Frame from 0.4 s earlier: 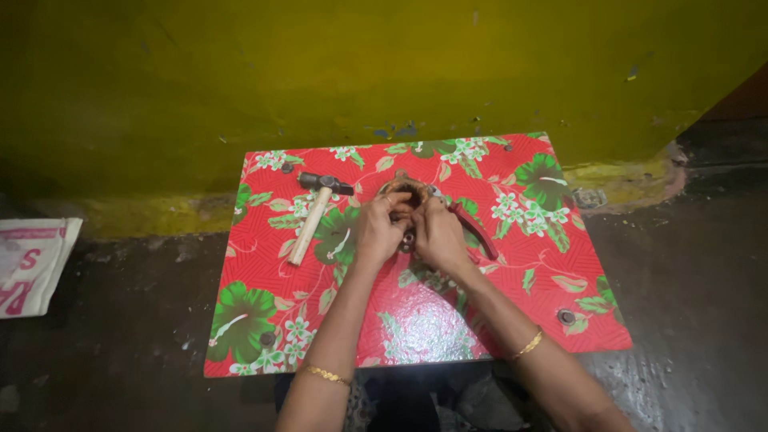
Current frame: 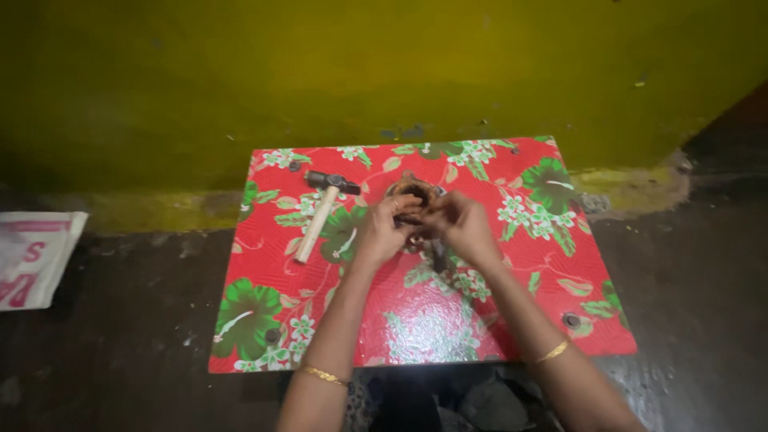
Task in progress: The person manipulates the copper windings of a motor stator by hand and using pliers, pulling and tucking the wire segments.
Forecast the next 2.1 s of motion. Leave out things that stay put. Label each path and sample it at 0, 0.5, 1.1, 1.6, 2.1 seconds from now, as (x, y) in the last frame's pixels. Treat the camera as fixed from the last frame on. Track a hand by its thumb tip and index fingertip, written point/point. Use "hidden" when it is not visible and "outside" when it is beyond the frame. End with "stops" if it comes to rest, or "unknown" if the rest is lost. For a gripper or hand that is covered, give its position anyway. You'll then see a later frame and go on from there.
left hand: (418, 226)/(417, 199) (415, 229)/(416, 202) (413, 222)/(422, 201) (395, 181)/(397, 186) (416, 180)/(396, 170)
right hand: (430, 215)/(435, 210) (424, 223)/(430, 219) (427, 191)/(429, 198) (467, 162)/(465, 176) (425, 232)/(438, 208)

